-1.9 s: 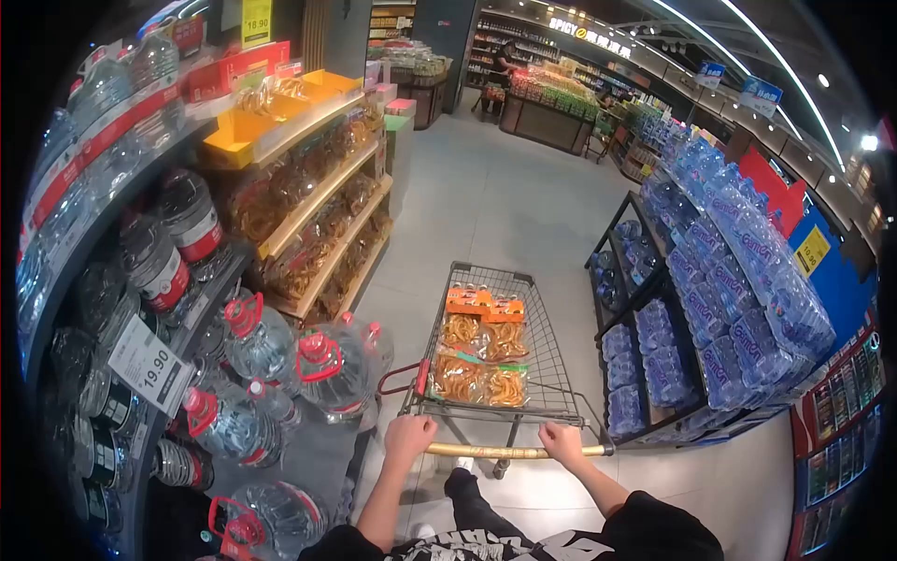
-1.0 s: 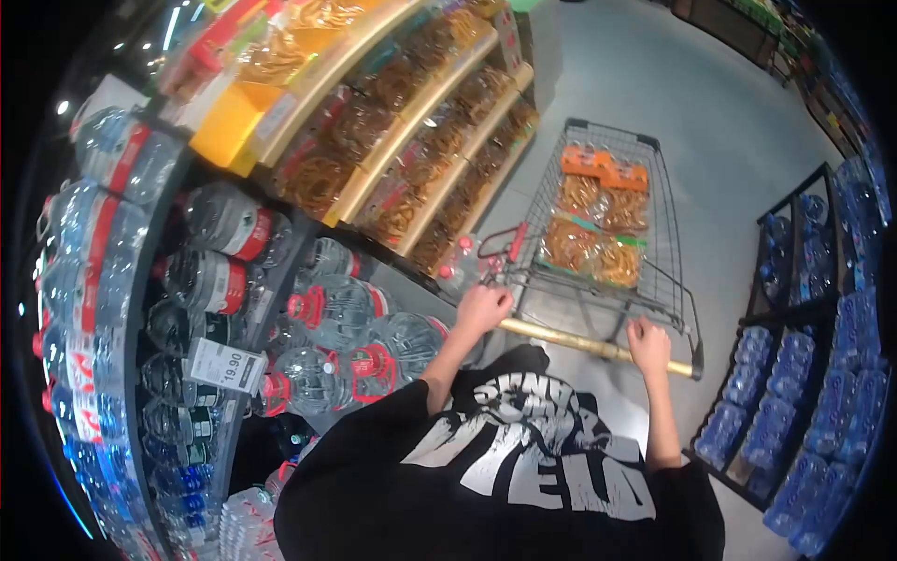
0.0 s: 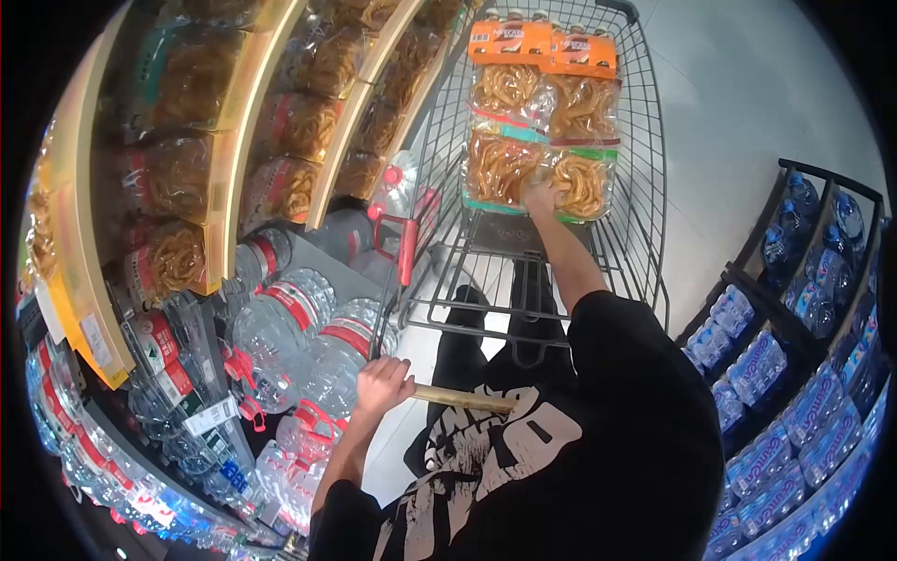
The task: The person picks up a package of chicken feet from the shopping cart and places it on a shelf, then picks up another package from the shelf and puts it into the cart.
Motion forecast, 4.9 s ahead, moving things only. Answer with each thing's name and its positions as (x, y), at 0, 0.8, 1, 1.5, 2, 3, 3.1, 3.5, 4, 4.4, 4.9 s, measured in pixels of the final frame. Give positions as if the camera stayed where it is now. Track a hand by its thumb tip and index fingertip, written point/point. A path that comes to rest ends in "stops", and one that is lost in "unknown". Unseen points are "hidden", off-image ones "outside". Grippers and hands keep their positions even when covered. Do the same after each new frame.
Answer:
teal-label chicken feet package: (505, 167) (501, 163) (509, 168) (411, 333) (366, 399) (285, 429) (289, 420) (308, 414) (360, 389) (296, 377) hidden
left hand: (409, 378)/(404, 371) (408, 370)/(400, 374) (407, 369)/(400, 371) (320, 368)/(351, 349) (324, 422)/(315, 383) (303, 445)/(324, 458) (312, 437)/(333, 450) (314, 436)/(361, 438) (341, 403)/(345, 387) (297, 421)/(291, 413) (137, 494)/(125, 485)
right hand: (524, 180)/(550, 180) (526, 169)/(523, 164) (530, 176)/(532, 170) (490, 379)/(484, 335) (399, 412)/(397, 377) (375, 557)/(342, 516) (391, 545)/(355, 504) (396, 498)/(364, 454) (375, 446)/(347, 389) (333, 398)/(327, 376) unknown

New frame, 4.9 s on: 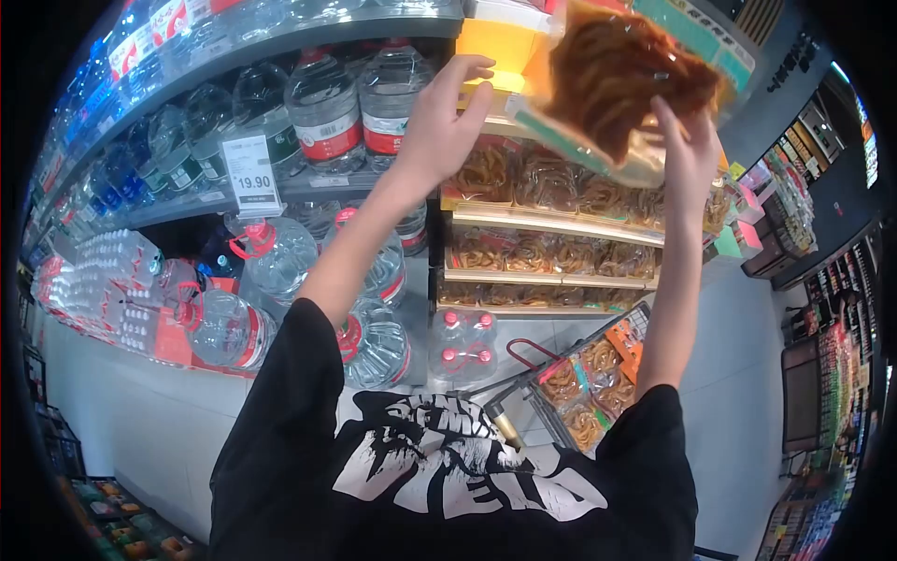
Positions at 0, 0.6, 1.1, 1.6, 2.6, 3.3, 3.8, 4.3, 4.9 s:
teal-label chicken feet package: (631, 81) (520, 21) (531, 34) (528, 42) hidden (519, 40) stops
teal-label chicken feet package: (561, 383) (561, 383) (561, 383) (561, 383) (561, 383) (561, 383) (561, 383) (573, 382) (582, 382)
left hand: (490, 86)/(489, 64) (491, 116)/(482, 86) (499, 116)/(487, 91) (504, 112)/(487, 87) (498, 110)/(488, 87) (569, 363)/(574, 345) (544, 386)/(555, 360) stops
right hand: (655, 101)/(663, 94) (525, 17)/(545, 14) (535, 43)/(563, 44) (524, 42)/(545, 28) (562, 82)/(558, 70) (599, 436)/(599, 435) (562, 403)/(560, 407) (560, 397)/(567, 409) (567, 396)/(566, 399)

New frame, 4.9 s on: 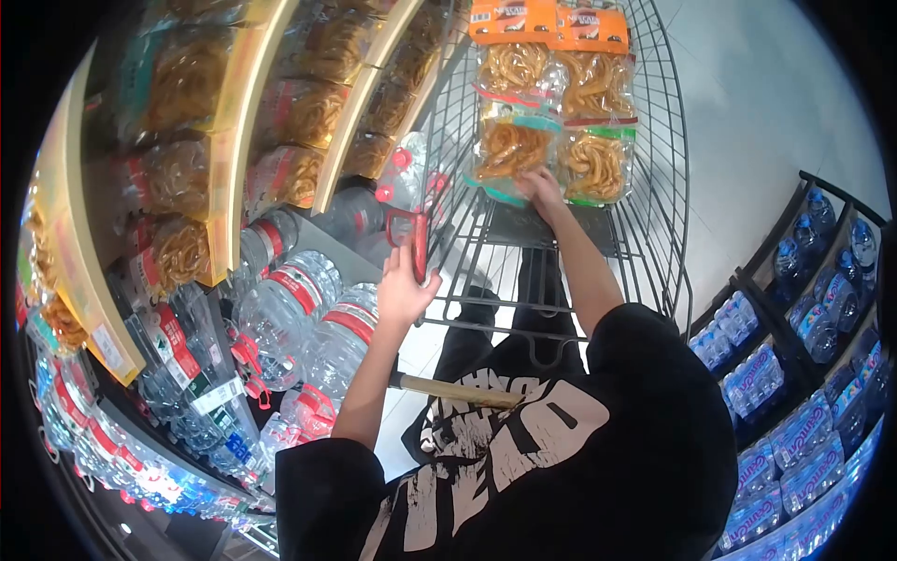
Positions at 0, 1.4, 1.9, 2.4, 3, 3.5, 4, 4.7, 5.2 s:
teal-label chicken feet package: (514, 151) (423, 384) (388, 425) (307, 438) (340, 461) (392, 450) (392, 426) (416, 379) (299, 387)
left hand: (434, 273)/(409, 235) (384, 380)/(386, 337) (336, 389)/(368, 372) (340, 433)/(352, 437) (371, 456)/(385, 465) (343, 413)/(381, 389) (341, 461)/(356, 420) (375, 451)/(396, 450) (304, 395)/(292, 371)
right hand: (524, 173)/(529, 176) (468, 405)/(486, 360) (442, 452)/(454, 409) outside/(370, 543) (415, 560)/(378, 526) (458, 500)/(446, 415) (469, 373)/(445, 341) (420, 349)/(400, 373) (298, 381)/(288, 352)

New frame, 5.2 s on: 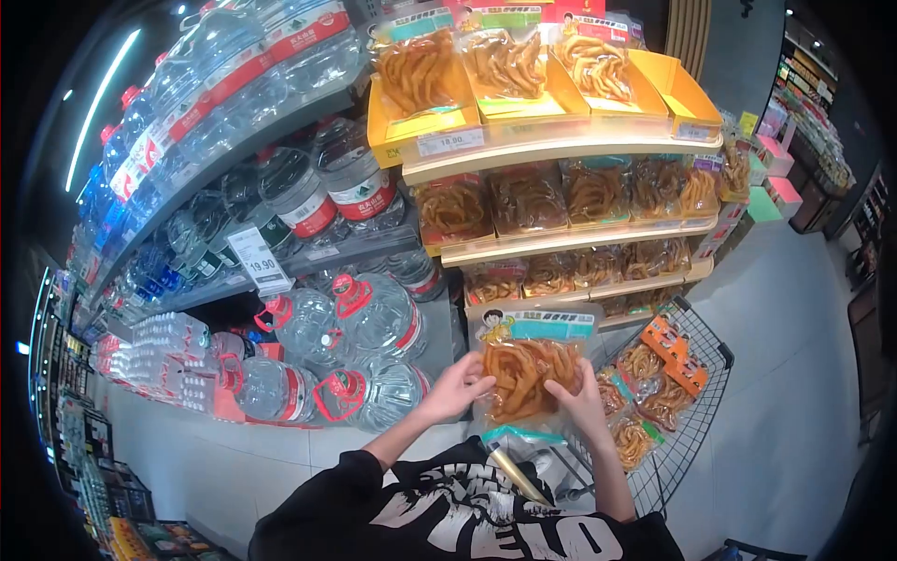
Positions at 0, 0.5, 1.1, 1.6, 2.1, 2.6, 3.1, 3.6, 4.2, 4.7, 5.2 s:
teal-label chicken feet package: (533, 374) (452, 29) (418, 68) (436, 66) (419, 68) stops
left hand: (494, 382)/(491, 362) (340, 96)/(301, 75) (409, 137)/(398, 132) (449, 113)/(442, 113) (429, 105)/(420, 100) (437, 108)/(445, 80) (433, 102)/(447, 68) (434, 94)/(444, 69) (464, 116)/(455, 111) (457, 98)/(453, 81) (436, 104)/(459, 60)
right hand: (558, 372)/(564, 355) (459, 42)/(491, 14) (440, 53)/(456, 35) (446, 67)/(479, 38) (460, 86)/(486, 52) (652, 398)/(658, 391) (630, 479)/(636, 473) (634, 479)/(635, 477) (634, 480)/(636, 476) (632, 481)/(632, 478) (628, 484)/(628, 480)

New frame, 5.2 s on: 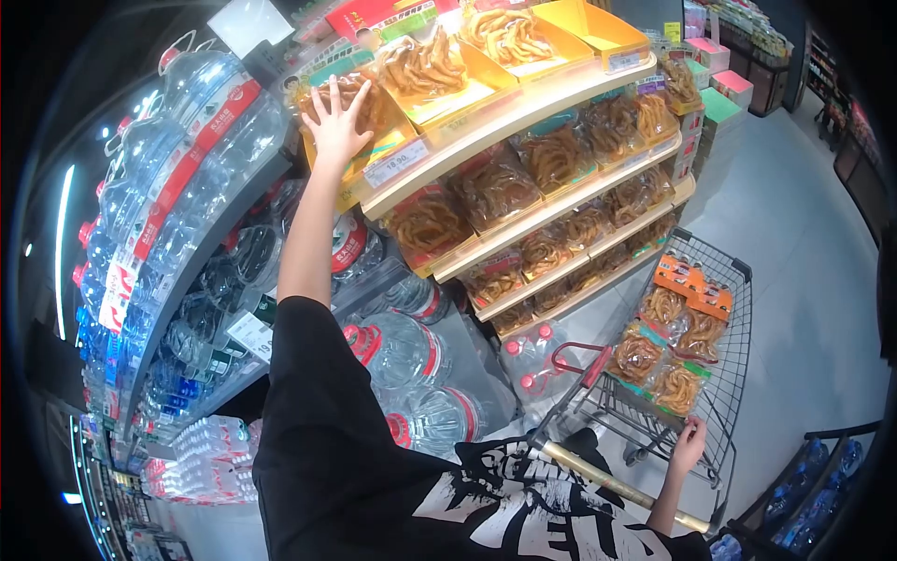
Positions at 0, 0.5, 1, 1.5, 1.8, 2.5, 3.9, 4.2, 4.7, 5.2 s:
teal-label chicken feet package: (636, 356) (636, 356) (636, 356) (636, 356) (636, 356) (635, 356) (639, 432) (533, 488) (529, 518) (572, 537)
left hand: (369, 134)/(372, 83) (372, 116)/(361, 80) (386, 84)/(370, 71) (604, 358)/(612, 329) (621, 377)/(625, 342) (625, 372)/(623, 333) (536, 438)/(556, 434) (499, 509)/(514, 497) (504, 543)/(511, 536) outside/(553, 558)
right hand: (692, 424)/(690, 421) (691, 423)/(689, 421) (689, 423)/(691, 422) (667, 423)/(671, 418) (651, 372)/(650, 374) (642, 369)/(653, 377) (658, 466)/(665, 446) (557, 517)/(573, 489) (565, 535)/(570, 510) (603, 551)/(611, 524)

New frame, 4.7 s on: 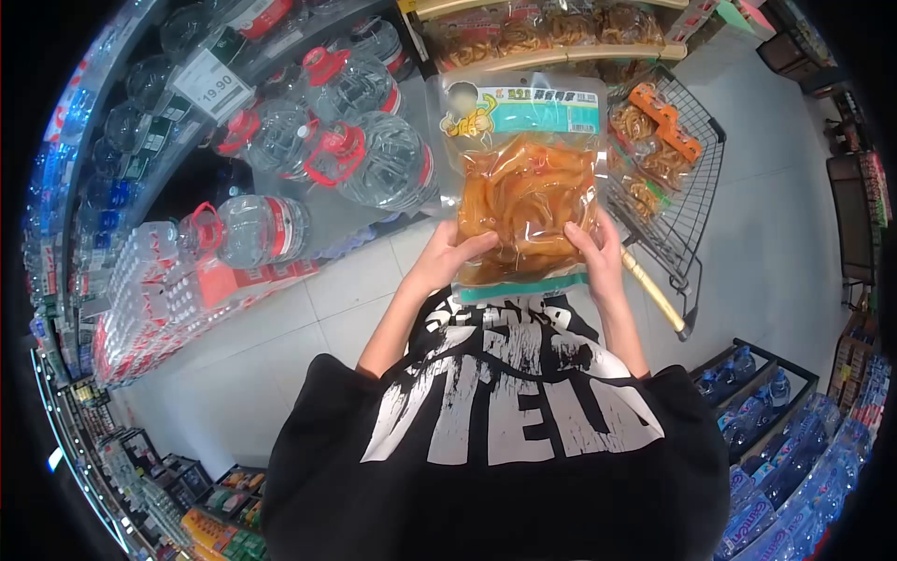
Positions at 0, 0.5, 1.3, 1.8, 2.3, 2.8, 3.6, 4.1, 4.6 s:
teal-label chicken feet package: (526, 194) (571, 241) (457, 214) (515, 204) (550, 155) (486, 90) hidden hidden hidden
left hand: (491, 235)/(495, 235) (541, 281)/(545, 278) (420, 247)/(429, 255) (446, 245)/(438, 233) (467, 159)/(470, 142) (468, 121)/(465, 129) outside outside outside
right hand: (571, 223)/(572, 197) (604, 278)/(607, 250) (492, 251)/(500, 238) (515, 201)/(524, 184) (552, 137)/(554, 120) (531, 106)/(525, 91) unknown

